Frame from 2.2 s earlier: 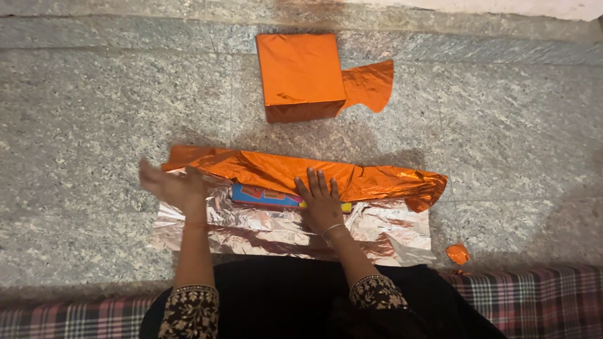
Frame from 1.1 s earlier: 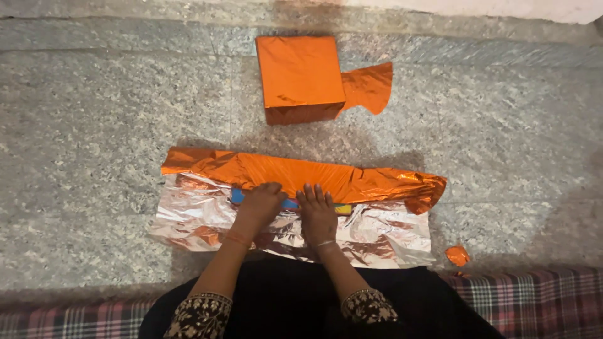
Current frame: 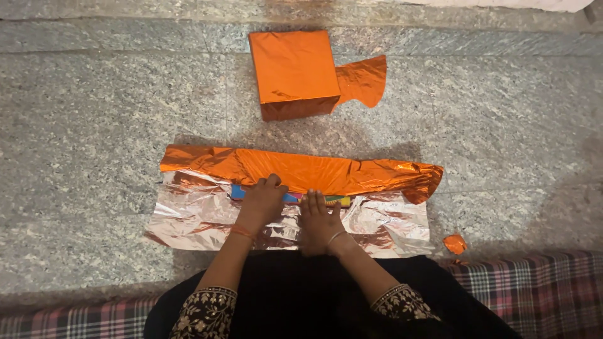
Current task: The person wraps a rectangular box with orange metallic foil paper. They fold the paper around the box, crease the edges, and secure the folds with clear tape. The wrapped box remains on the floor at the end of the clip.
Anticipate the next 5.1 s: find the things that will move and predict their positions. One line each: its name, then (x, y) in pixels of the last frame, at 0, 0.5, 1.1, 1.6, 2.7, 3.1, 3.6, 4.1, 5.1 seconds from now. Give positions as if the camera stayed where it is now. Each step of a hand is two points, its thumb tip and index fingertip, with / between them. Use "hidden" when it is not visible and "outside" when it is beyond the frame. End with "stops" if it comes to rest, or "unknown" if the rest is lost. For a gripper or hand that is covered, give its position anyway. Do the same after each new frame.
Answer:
orange foil wrapping sheet with silver backing: (296, 191) (300, 190) (300, 182) (300, 191) (302, 202) (305, 204) (304, 201) (308, 198) (309, 196)
left hand: (279, 198)/(284, 191) (282, 198)/(285, 192) (295, 199)/(282, 187) (273, 177)/(270, 177) (279, 198)/(279, 175) (280, 195)/(277, 167) (280, 190)/(278, 175) (278, 195)/(280, 172) (277, 192)/(278, 168)
right hand: (301, 241)/(306, 194) (307, 231)/(305, 216) (313, 182)/(311, 180) (310, 185)/(304, 177) (314, 196)/(309, 177) (317, 192)/(312, 179) (281, 220)/(281, 195) (280, 214)/(287, 185) (271, 205)/(285, 174)

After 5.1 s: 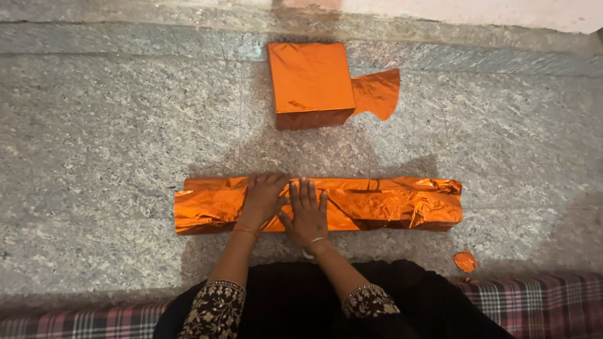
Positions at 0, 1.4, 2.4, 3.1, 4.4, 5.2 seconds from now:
orange foil wrapping sheet with silver backing: (318, 204) (336, 195) stops
left hand: (287, 200)/(288, 176) (213, 197)/(202, 197) (215, 207)/(207, 201) (215, 217)/(210, 201) (261, 190)/(263, 175) (282, 209)/(287, 185)
right hand: (280, 213)/(295, 182) (280, 197)/(307, 172) (279, 197)/(310, 170) (280, 197)/(310, 170) (282, 196)/(312, 170) (287, 190)/(307, 165)

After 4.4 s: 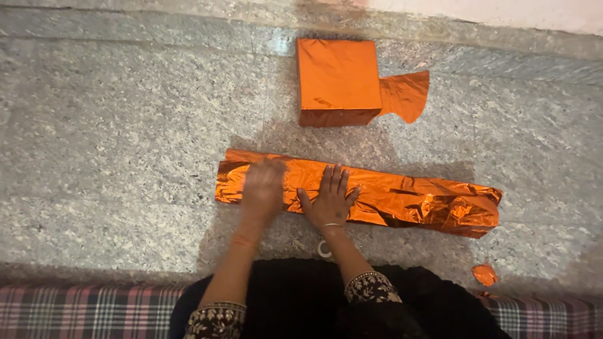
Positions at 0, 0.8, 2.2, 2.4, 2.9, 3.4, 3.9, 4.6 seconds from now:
left hand: (279, 182)/(282, 167) (299, 203)/(305, 180) (301, 206)/(299, 170) (300, 206)/(300, 169) (298, 203)/(295, 167) (294, 190)/(285, 163) (262, 172)/(259, 159) (282, 172)/(280, 150)
right hand: (300, 190)/(331, 166) (305, 184)/(327, 161) (304, 182)/(318, 160) (305, 176)/(316, 159) (302, 175)/(317, 159) stops

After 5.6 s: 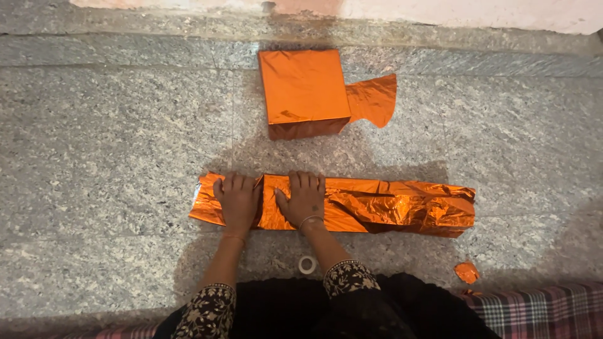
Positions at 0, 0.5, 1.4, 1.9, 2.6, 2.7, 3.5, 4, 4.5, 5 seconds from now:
left hand: (259, 186)/(252, 180) (259, 184)/(255, 183) (268, 202)/(260, 193) (268, 201)/(261, 192) (267, 198)/(260, 185) (268, 199)/(260, 187) (259, 195)/(258, 186) (256, 191)/(258, 187) (241, 207)/(246, 193) (236, 209)/(186, 204)
right hand: (276, 191)/(292, 172) (277, 191)/(292, 172) (274, 191)/(296, 163) (280, 188)/(296, 163) (268, 199)/(261, 181) stops

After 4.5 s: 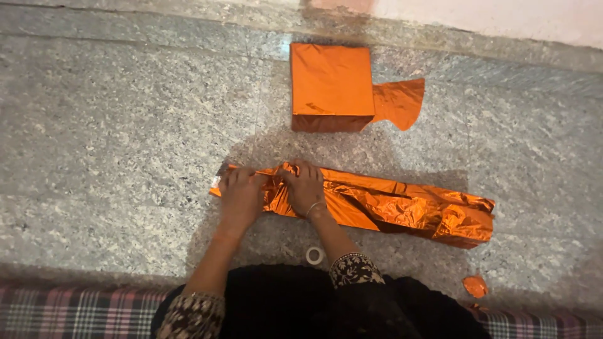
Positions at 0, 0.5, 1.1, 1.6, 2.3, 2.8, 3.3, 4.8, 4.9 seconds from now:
left hand: (259, 190)/(265, 177) (253, 191)/(207, 182) (211, 172)/(205, 163) (267, 206)/(272, 196) (259, 197)/(262, 200) (264, 201)/(273, 197) (266, 201)/(273, 202) (274, 192)/(275, 189) (275, 192)/(276, 188)
right hand: (291, 183)/(279, 171) (291, 181)/(280, 171) (290, 181)/(280, 172) (290, 182)/(281, 171) (290, 182)/(282, 171) (291, 184)/(281, 172) (291, 185)/(281, 173) (276, 197)/(282, 170) (276, 200)/(282, 170)

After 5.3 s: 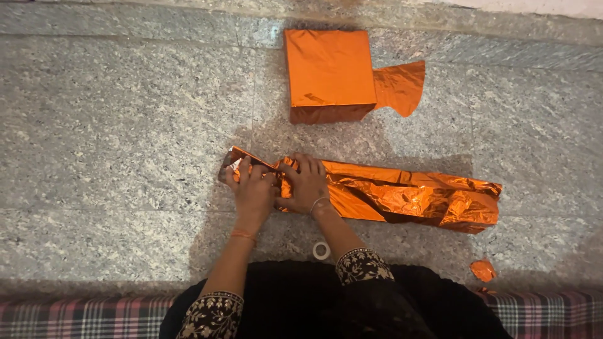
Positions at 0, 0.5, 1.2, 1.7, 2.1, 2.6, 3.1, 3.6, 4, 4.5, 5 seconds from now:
left hand: (274, 186)/(273, 182) (261, 181)/(261, 171) (243, 179)/(236, 173) (241, 170)/(223, 155) (244, 174)/(246, 154) (244, 172)/(252, 166) (237, 174)/(245, 176) (250, 181)/(249, 180) (259, 183)/(257, 151) (266, 179)/(269, 170) (260, 174)/(266, 167)
right hand: (277, 201)/(280, 166) (277, 197)/(280, 166) (277, 197)/(280, 167) (277, 196)/(282, 168) (278, 197)/(281, 167) (277, 197)/(280, 166) (277, 195)/(281, 165) (277, 195)/(281, 165) (278, 190)/(283, 159) (289, 182)/(290, 155) (286, 180)/(291, 162)

